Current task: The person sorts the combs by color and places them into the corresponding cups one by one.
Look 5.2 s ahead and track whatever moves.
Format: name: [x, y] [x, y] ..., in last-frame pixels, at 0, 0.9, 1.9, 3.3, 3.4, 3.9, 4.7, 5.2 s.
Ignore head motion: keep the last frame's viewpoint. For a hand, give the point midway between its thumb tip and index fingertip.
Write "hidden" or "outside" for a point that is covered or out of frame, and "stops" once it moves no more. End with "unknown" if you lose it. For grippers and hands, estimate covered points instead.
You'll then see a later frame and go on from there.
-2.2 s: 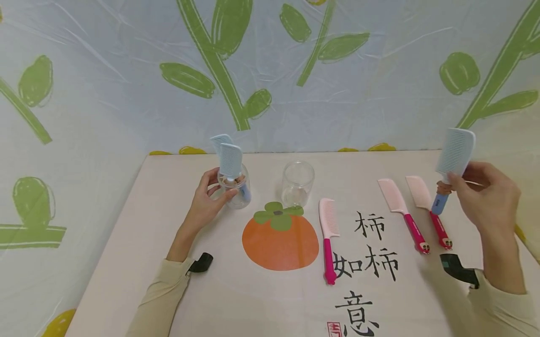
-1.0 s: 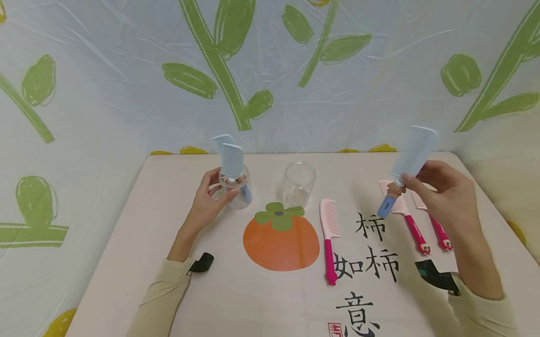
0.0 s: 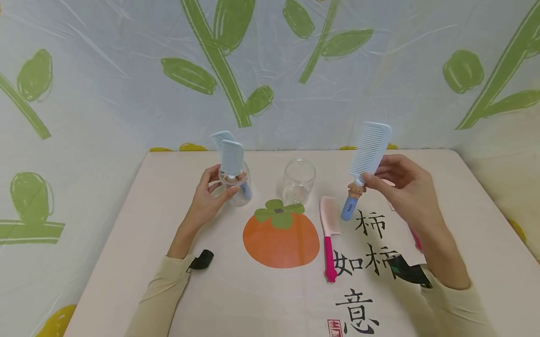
light blue comb: [364, 168] [322, 157] [275, 140] [241, 159] [241, 159] [233, 163] [230, 167] [231, 172]
right hand: [378, 171] [335, 160] [288, 144] [255, 159] [255, 159] [247, 159] [243, 168] [248, 174]

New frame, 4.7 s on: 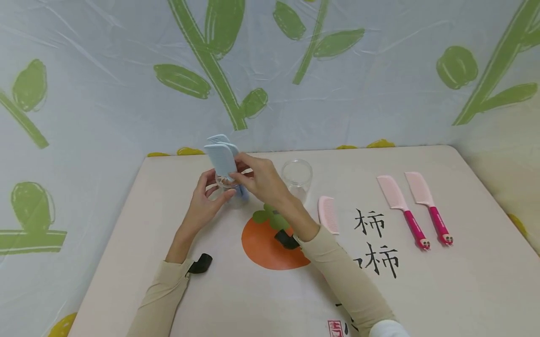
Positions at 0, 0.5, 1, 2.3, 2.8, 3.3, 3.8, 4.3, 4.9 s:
left hand: [234, 181] [236, 181] [235, 182] [236, 196] [254, 199] [274, 198] [286, 193] [293, 186] [300, 182]
right hand: [238, 171] [244, 177] [251, 179] [299, 184] [320, 189] [332, 200] [339, 212] [339, 221] [332, 227]

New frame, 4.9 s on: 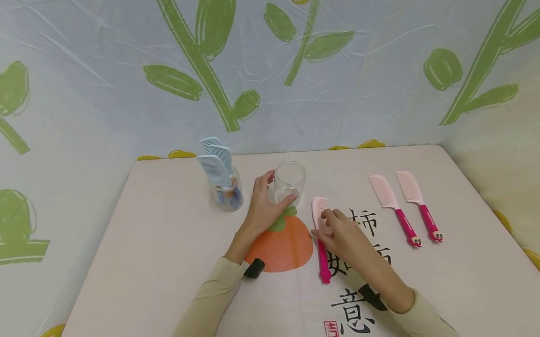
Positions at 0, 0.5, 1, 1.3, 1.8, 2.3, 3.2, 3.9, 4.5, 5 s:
pink comb with magenta handle: [321, 237] [322, 235] [333, 237] [343, 233] [346, 231] [345, 214] [345, 187] [358, 166] [357, 144] [335, 142]
right hand: [326, 227] [325, 228] [333, 224] [339, 220] [343, 217] [347, 203] [355, 183] [370, 163] [369, 143] [346, 140]

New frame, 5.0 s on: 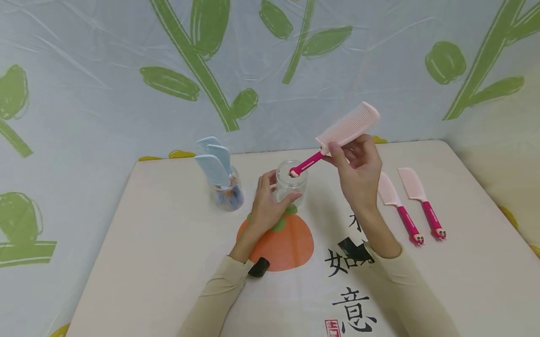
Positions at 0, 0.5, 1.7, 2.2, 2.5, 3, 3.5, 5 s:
pink comb with magenta handle: [332, 141] [314, 149] [291, 173] [296, 167] stops
right hand: [345, 139] [325, 149] [302, 165] [311, 161] [316, 162] [333, 164] [352, 169] [403, 190]

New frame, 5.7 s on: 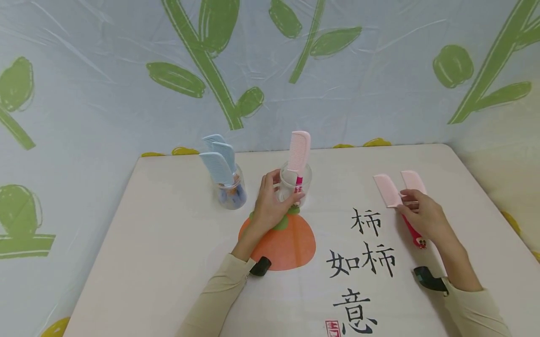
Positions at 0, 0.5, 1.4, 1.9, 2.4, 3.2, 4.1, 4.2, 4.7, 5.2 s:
pink comb with magenta handle: [399, 208] [399, 207] [394, 202] [391, 189] [384, 177] [372, 157] [355, 137] [352, 137] [331, 139] [306, 150]
right hand: [408, 200] [408, 201] [401, 198] [401, 186] [394, 177] [379, 161] [363, 141] [361, 140] [338, 141] [316, 151]

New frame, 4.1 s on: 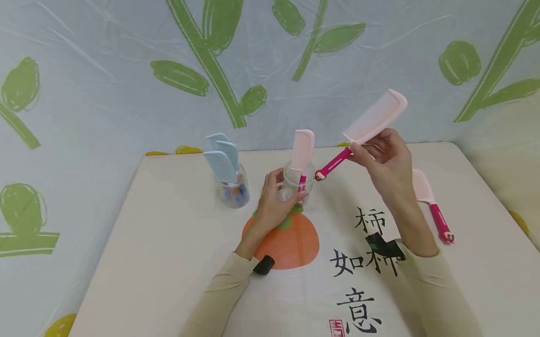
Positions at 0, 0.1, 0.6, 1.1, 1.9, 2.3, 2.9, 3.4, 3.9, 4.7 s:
pink comb with magenta handle: [359, 135] [357, 134] [335, 136] [310, 148] [295, 162] [298, 165] stops
right hand: [367, 138] [365, 137] [342, 139] [320, 149] [307, 163] [310, 164] [318, 165] [334, 167] [357, 171] [390, 178]

